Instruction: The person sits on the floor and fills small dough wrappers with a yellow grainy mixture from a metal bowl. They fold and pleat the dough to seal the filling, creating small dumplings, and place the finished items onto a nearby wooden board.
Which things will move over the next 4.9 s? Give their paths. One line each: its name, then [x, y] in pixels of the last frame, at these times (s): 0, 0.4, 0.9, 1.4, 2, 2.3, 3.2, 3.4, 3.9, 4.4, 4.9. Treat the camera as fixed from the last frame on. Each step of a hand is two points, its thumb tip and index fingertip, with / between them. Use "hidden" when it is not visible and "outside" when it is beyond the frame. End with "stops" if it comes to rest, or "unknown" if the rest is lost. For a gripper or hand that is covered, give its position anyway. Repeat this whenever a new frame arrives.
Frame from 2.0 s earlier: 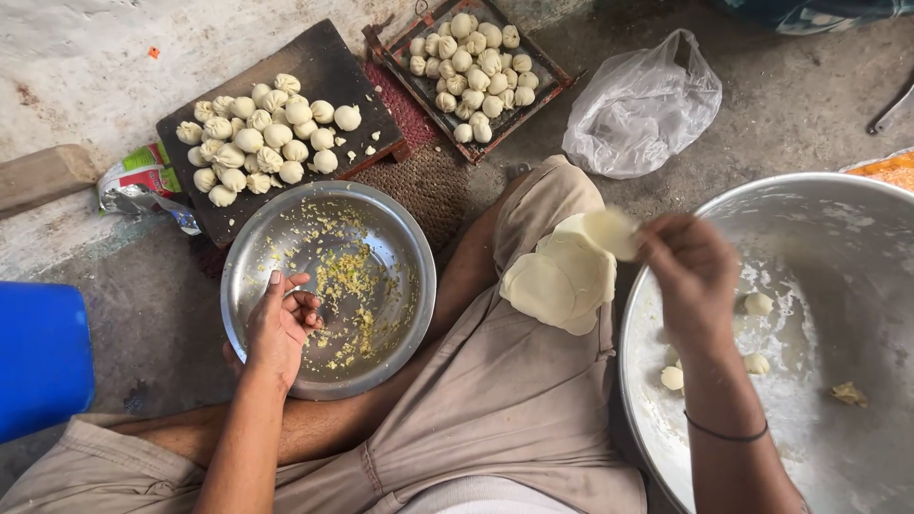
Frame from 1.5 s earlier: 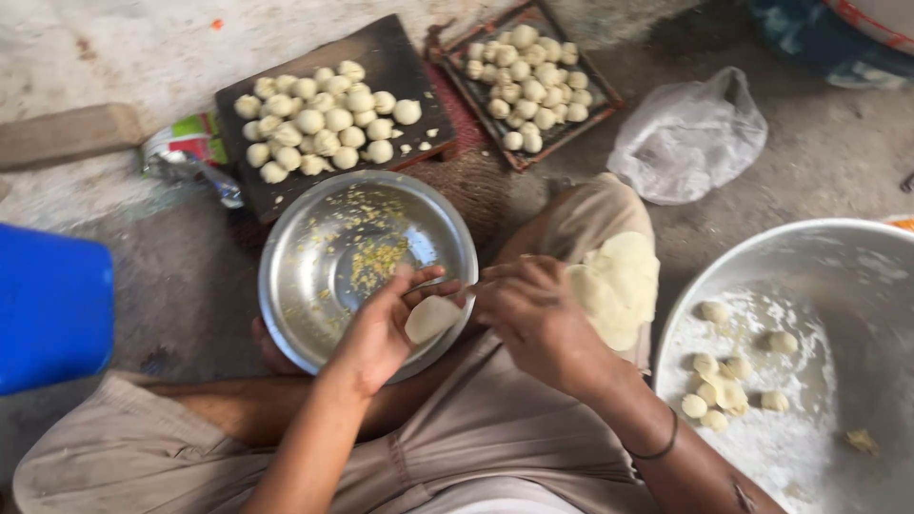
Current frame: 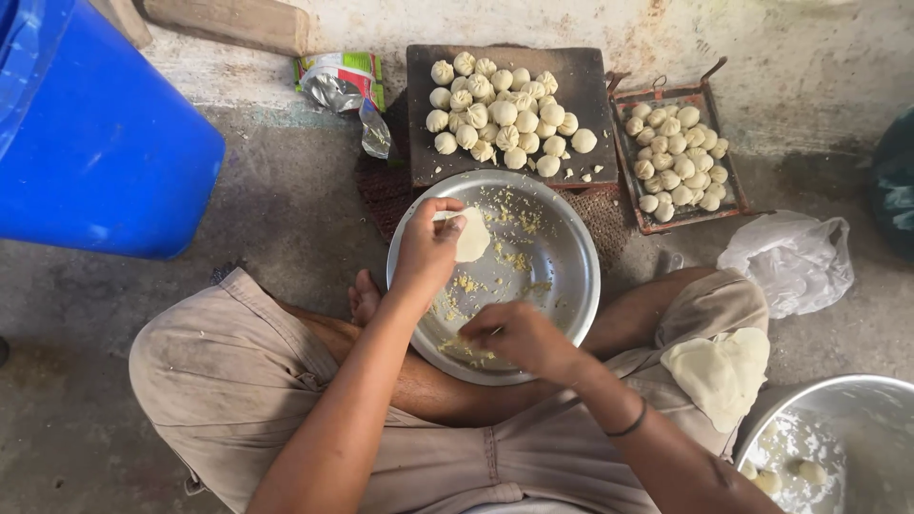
round dough wrapper (dumpling): [467, 234] [478, 251] [477, 251] [490, 243] [501, 252] [496, 259] [502, 263] [505, 264] [507, 259] stops
yellow grainy filling: [486, 293] [508, 217] stops
left hand: [461, 225]/[460, 212] [463, 255]/[476, 238] [470, 250]/[483, 233] [476, 241]/[488, 233] [492, 254]/[500, 250] [491, 253]/[501, 248] [488, 260]/[497, 252] [483, 271]/[494, 257] [486, 261]/[492, 247] [490, 256]/[500, 254] [490, 255]/[501, 251]
right hand: [483, 339]/[466, 330] [490, 254]/[484, 228] [492, 244]/[485, 230] [515, 260]/[514, 240] [519, 253]/[515, 239] [520, 255]/[513, 237] [523, 271]/[512, 258] [518, 272]/[514, 259] [520, 269]/[512, 260] [513, 263]/[512, 249] [518, 263]/[513, 250]

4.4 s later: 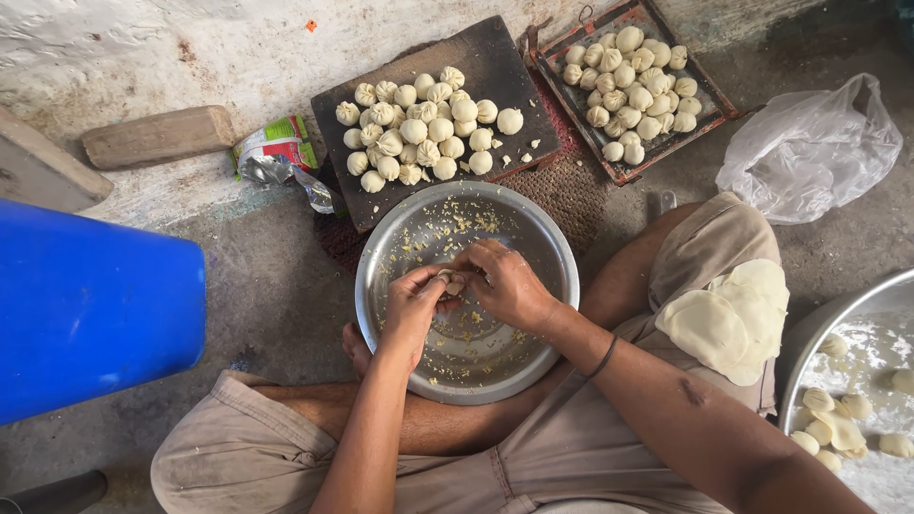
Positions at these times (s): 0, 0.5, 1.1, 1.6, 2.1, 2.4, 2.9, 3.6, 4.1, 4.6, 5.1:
round dough wrapper (dumpling): [451, 281] [448, 274] [455, 266] [461, 268] [448, 283] [453, 289] [639, 373] outside stops
stack of flat dough wrappers: [727, 320] [727, 320] [727, 320] [727, 320] [727, 320] [727, 320] [727, 320] [745, 323] [746, 326] [758, 329] [740, 333]
left hand: [445, 275]/[458, 268] [445, 274]/[457, 264] [454, 284]/[457, 258] [444, 268]/[460, 260] [430, 261]/[453, 284] [434, 258]/[447, 250] [426, 259]/[446, 262] [639, 325]/[639, 303] [726, 338]/[716, 330] [732, 410]/[732, 400] [724, 364]/[725, 341]
right hand: [465, 277]/[459, 264] [470, 276]/[460, 265] [471, 269]/[466, 260] [464, 267]/[463, 260] [456, 264]/[468, 268] [446, 299]/[445, 284] [863, 316]/[793, 340] [794, 319]/[795, 303] [801, 296]/[795, 288] [843, 316]/[832, 303] [785, 295]/[791, 289]

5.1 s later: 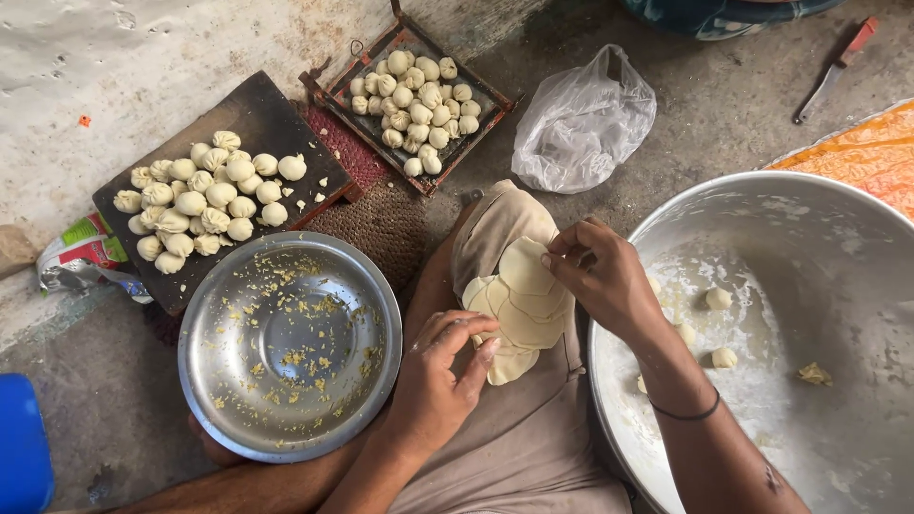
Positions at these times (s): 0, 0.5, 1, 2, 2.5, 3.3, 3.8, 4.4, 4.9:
round dough wrapper (dumpling): hidden hidden hidden [514, 307] [523, 308] [440, 323] [471, 330] [496, 318] [579, 253]
stack of flat dough wrappers: [518, 307] [518, 308] [518, 317] [501, 321] [498, 325] [511, 319] [503, 312] stops
left hand: [494, 343]/[491, 322] [480, 334]/[472, 310] [486, 322]/[490, 282] [476, 335]/[495, 320] [460, 334]/[478, 327] [440, 344]/[436, 304] [453, 347]/[458, 322] [457, 346]/[464, 330] [497, 366]/[493, 342]
right hand: [547, 260]/[554, 252] [558, 262]/[566, 256] [556, 304]/[551, 286] [546, 295]/[557, 264] [567, 300]/[551, 303] [547, 296]/[544, 289] [504, 336]/[499, 319] [525, 307]/[516, 306] [612, 249]/[606, 242]

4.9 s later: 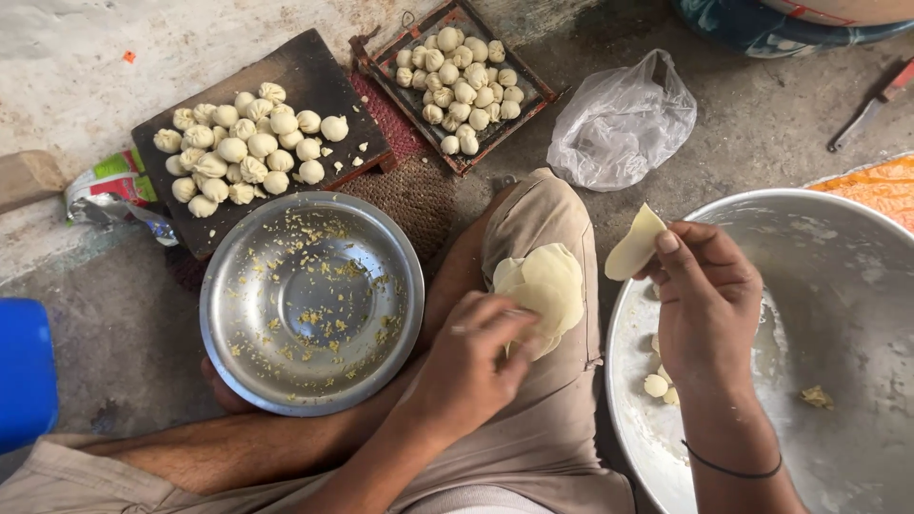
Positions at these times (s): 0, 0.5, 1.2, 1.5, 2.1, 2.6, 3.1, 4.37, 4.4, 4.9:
round dough wrapper (dumpling): [636, 243] [343, 310] [166, 259] [143, 266] [181, 272] [183, 270] [187, 269] [203, 270] [203, 270] [196, 271]
stack of flat dough wrappers: [543, 294] [515, 288] stops
yellow grainy filling: [310, 293] [310, 293] [327, 310] [295, 333] [288, 277] [291, 355] stops
left hand: [537, 341]/[533, 318] [327, 301]/[352, 278] [155, 267]/[163, 244] [129, 274]/[137, 251] [169, 272]/[179, 253] [170, 269]/[183, 252] [174, 270]/[188, 252] [189, 269]/[204, 255] stops
right hand: [671, 243]/[666, 235] [434, 301]/[420, 276] [284, 257]/[280, 225] [285, 306]/[282, 303] [275, 351]/[270, 344] [289, 241]/[268, 239] [331, 259]/[299, 248] [267, 270]/[254, 267] [276, 262]/[258, 260] [353, 257]/[352, 255]

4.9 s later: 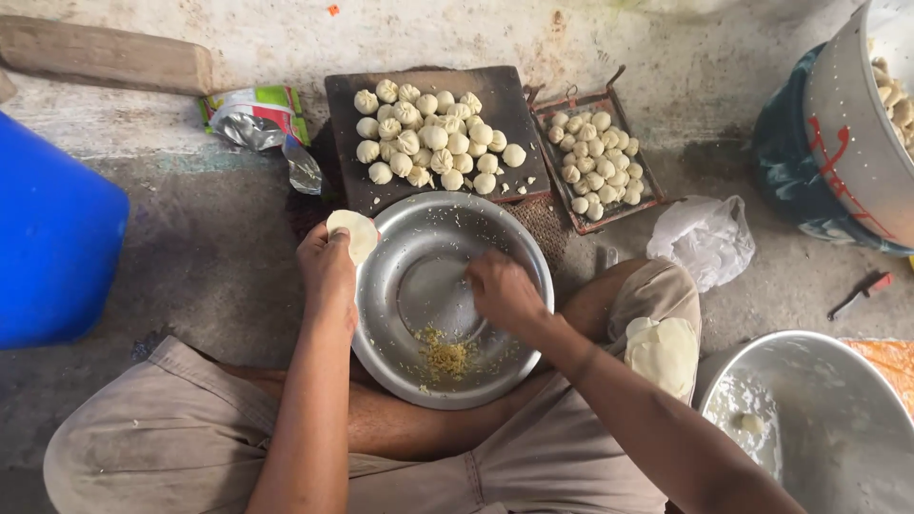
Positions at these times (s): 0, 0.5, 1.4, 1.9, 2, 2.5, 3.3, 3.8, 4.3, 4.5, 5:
round dough wrapper (dumpling): [353, 236] [359, 237] [443, 272] [433, 268] [431, 268] [445, 264] [435, 257] [425, 281] [440, 287] [444, 283] [435, 274]
yellow grainy filling: [444, 356] [463, 361] [466, 263] [441, 263] [437, 261] [468, 240] [458, 236] [445, 276] [460, 283] [466, 275] [460, 253]
left hand: [345, 228]/[365, 219] [352, 232]/[371, 224] [430, 277]/[445, 255] [427, 279]/[438, 250] [425, 274]/[435, 248] [445, 271]/[451, 246] [439, 261]/[436, 244] [437, 279]/[430, 262] [441, 284]/[448, 271] [443, 277]/[452, 270] [434, 270]/[441, 262]
right hand: [478, 280]/[472, 277] [465, 371]/[460, 364] [469, 270]/[460, 247] [455, 269]/[445, 255] [456, 268]/[443, 254] [467, 256]/[467, 248] [472, 266]/[466, 238] [452, 288]/[452, 268] [470, 279]/[466, 267] [470, 276]/[468, 267] [464, 272]/[460, 261]

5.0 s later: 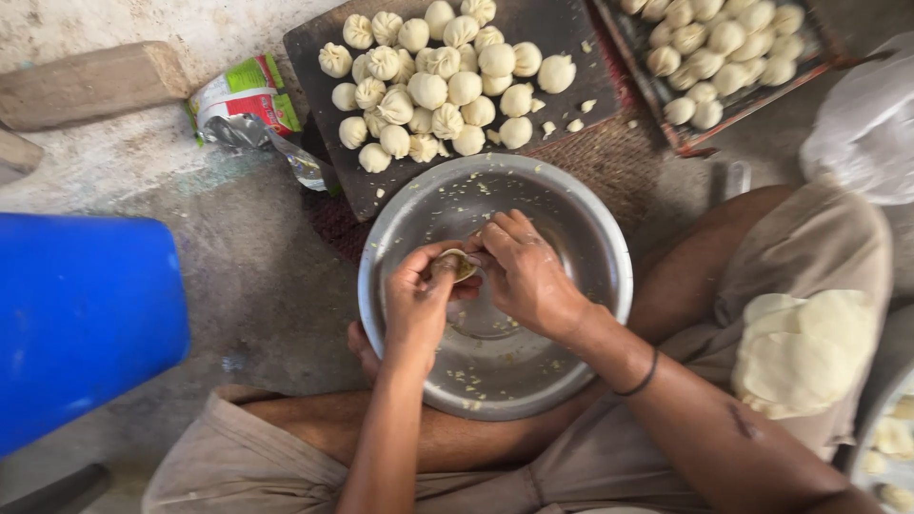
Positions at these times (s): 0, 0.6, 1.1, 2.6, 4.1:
left hand: [455, 259]/[464, 243] [458, 263]/[464, 241] [452, 264]/[458, 242] [461, 260]/[462, 233] [444, 247]/[450, 229]

